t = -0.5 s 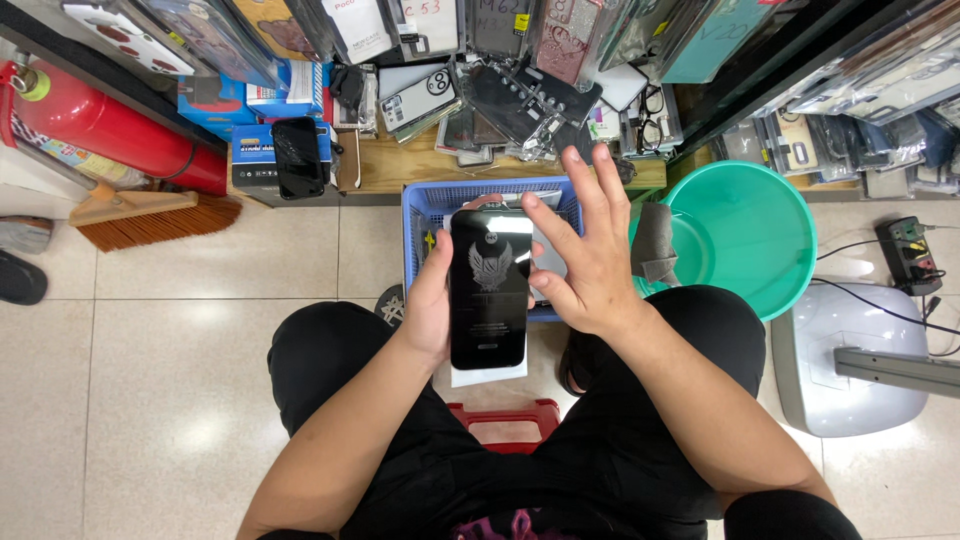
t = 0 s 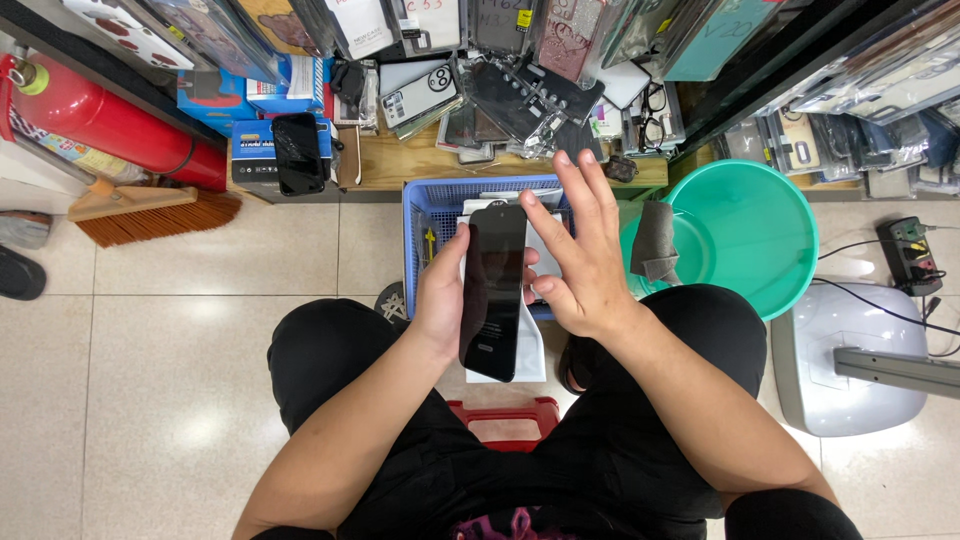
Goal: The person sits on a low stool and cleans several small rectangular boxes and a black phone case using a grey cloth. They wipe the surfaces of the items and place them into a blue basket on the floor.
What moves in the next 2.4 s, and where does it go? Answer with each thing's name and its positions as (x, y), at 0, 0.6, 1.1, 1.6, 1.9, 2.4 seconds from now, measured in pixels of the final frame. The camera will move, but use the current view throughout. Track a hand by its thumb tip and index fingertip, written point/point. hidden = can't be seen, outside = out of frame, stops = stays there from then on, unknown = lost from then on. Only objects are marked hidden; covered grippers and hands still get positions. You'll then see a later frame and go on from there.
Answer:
black phone with screen protector and white sheet: (494, 291) (425, 241) (394, 229) (427, 240) (411, 240) (441, 245)
left hand: (468, 223)/(523, 233) (384, 192)/(436, 186) (319, 190)/(363, 152) (342, 196)/(382, 157) (331, 194)/(375, 152) (362, 196)/(402, 166)
right hand: (540, 289)/(521, 195) (502, 387)/(461, 302) (497, 385)/(456, 304) (499, 376)/(456, 310) (515, 355)/(480, 277) (496, 390)/(457, 322)

